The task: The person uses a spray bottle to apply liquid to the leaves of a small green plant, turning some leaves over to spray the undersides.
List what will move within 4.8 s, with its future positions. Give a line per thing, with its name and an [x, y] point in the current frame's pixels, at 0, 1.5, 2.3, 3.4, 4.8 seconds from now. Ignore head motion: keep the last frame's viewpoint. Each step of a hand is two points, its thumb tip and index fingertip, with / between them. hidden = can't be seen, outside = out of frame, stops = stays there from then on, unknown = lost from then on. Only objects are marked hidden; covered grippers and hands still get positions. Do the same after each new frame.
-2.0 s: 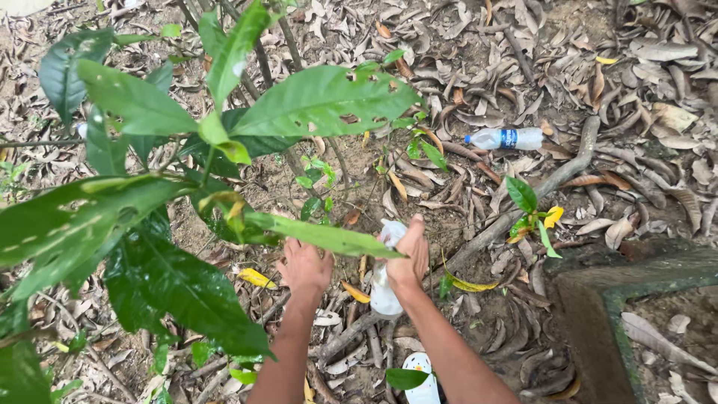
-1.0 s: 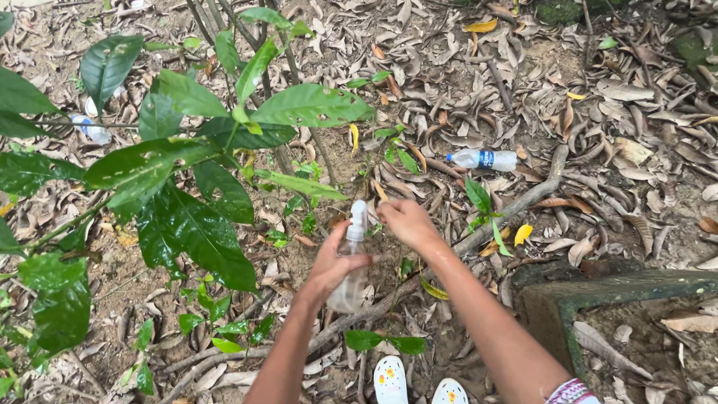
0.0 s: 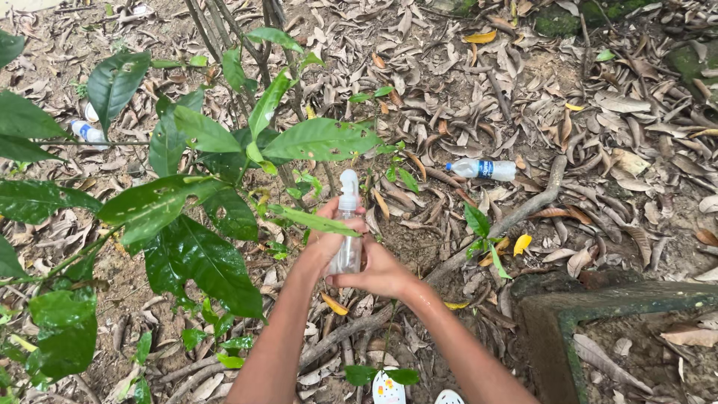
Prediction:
clear plastic spray bottle: [347, 230] [342, 222] [358, 190] [356, 159] [448, 117]
left hand: [364, 226]/[359, 200] [360, 219]/[358, 200] [374, 184]/[371, 166] [372, 156]/[357, 139] [405, 73]/[409, 86]
right hand: [332, 282]/[341, 239] [331, 278]/[338, 235] [338, 246]/[343, 208] [338, 213]/[348, 169] [428, 102]/[418, 89]

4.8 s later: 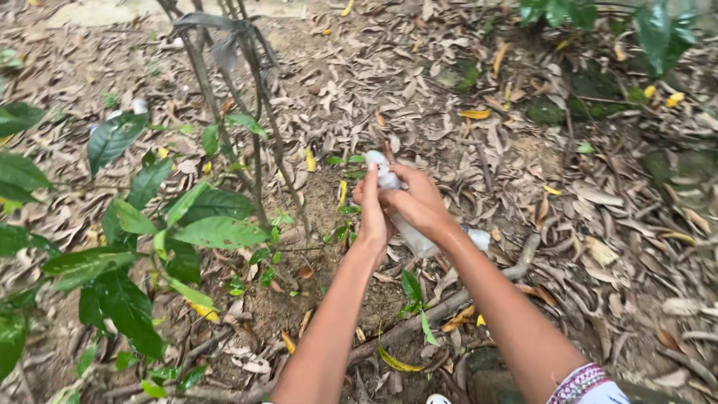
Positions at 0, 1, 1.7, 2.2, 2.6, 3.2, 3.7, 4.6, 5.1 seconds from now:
clear plastic spray bottle: [404, 213] [406, 198] [396, 195] [392, 192] [397, 190] [390, 185] [386, 176] [417, 181] [426, 185]
left hand: [368, 166]/[377, 171] [362, 238]/[332, 196] [363, 236]/[334, 199] [362, 229]/[333, 198] [363, 225]/[333, 196] [363, 223]/[333, 199] [360, 223]/[331, 199] [362, 221]/[324, 200] [360, 200]/[325, 174]
right hand: [386, 196]/[381, 180] [380, 177]/[384, 185] [369, 174]/[373, 166] [372, 172]/[375, 167] [356, 143]/[378, 180] [363, 125]/[366, 171] [373, 111]/[360, 151] [405, 122]/[392, 160] [417, 117]/[394, 163]

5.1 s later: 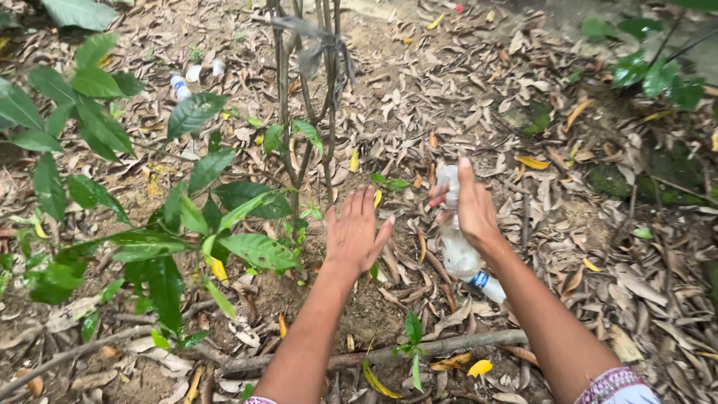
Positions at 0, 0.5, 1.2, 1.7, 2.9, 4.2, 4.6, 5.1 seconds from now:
clear plastic spray bottle: [457, 227] [503, 233] outside outside outside outside outside outside
left hand: [390, 220]/[367, 186] [427, 199]/[402, 153] [535, 104]/outside outside outside outside outside outside
right hand: [468, 162]/[433, 196] [558, 145]/[480, 179] unknown

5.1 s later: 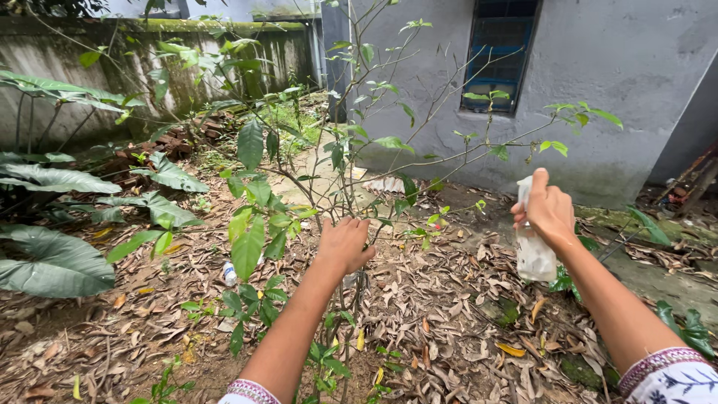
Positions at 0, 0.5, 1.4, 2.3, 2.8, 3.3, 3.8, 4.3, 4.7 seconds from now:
clear plastic spray bottle: [533, 235] [516, 214] [421, 200] [417, 241] [417, 255] [413, 257] [427, 263] [445, 239] [433, 217]
left hand: [373, 249]/[361, 226] [361, 246]/[341, 218] [248, 188]/[305, 202] [314, 192]/[348, 210] [325, 206]/[345, 213] [311, 210]/[345, 218] [300, 204]/[340, 215] [294, 198]/[327, 208] [290, 188]/[330, 200]
right hand: [543, 166]/[516, 211] [537, 149]/[503, 186] [376, 109]/[375, 173] [356, 137]/[376, 213] [355, 146]/[366, 221] [351, 150]/[369, 225] [368, 156]/[381, 230] [401, 136]/[400, 204] [392, 116]/[390, 185]

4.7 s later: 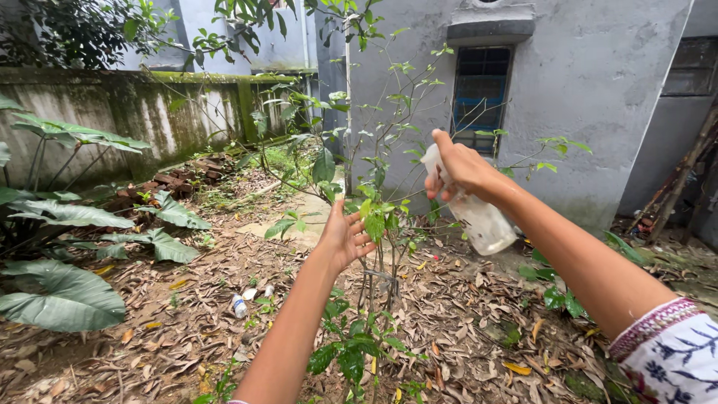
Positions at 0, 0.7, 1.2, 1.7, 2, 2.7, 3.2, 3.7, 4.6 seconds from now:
clear plastic spray bottle: [472, 208] [453, 206] [475, 219] [470, 230] [462, 224] [415, 205] [318, 226] [233, 263] [221, 257]
left hand: [342, 198]/[371, 210] [341, 195]/[371, 208] [342, 195]/[371, 209] [342, 196]/[375, 212] [343, 197]/[378, 213] [320, 189]/[331, 199] [331, 216]/[309, 181] [245, 234]/[252, 223] [228, 194]/[252, 226]
right hand: [440, 134]/[436, 186] [430, 134]/[421, 173] [442, 149]/[439, 193] [439, 161]/[439, 209] [424, 152]/[423, 204] [400, 109]/[383, 162] [299, 137]/[296, 175] [317, 209]/[312, 213] [315, 222]/[311, 229]

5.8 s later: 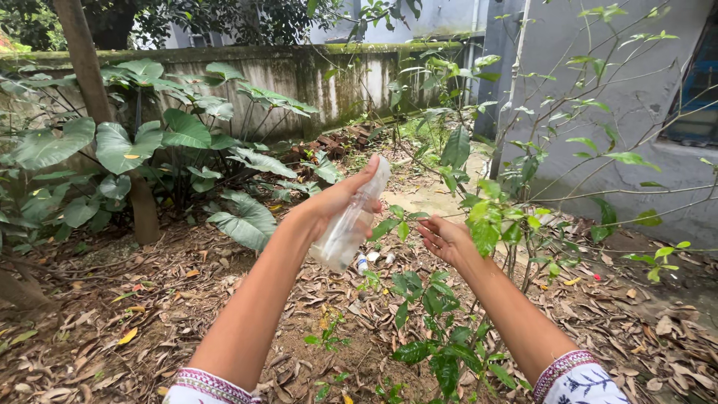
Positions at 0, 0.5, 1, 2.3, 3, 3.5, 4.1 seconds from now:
clear plastic spray bottle: [350, 221] [374, 218] [370, 211] [342, 234] [361, 235] [363, 233] [433, 282]
left hand: [373, 163]/[378, 188] [400, 159]/[405, 189] [388, 149]/[395, 176] [369, 176]/[377, 193] [390, 175]/[400, 216] [386, 175]/[388, 197] [448, 227]/[446, 250]
right hand: [432, 217]/[427, 220] [436, 217]/[431, 220] [437, 219]/[433, 221] [452, 209]/[446, 210] [448, 214]/[441, 216] [455, 219]/[450, 222] [458, 269]/[452, 253]

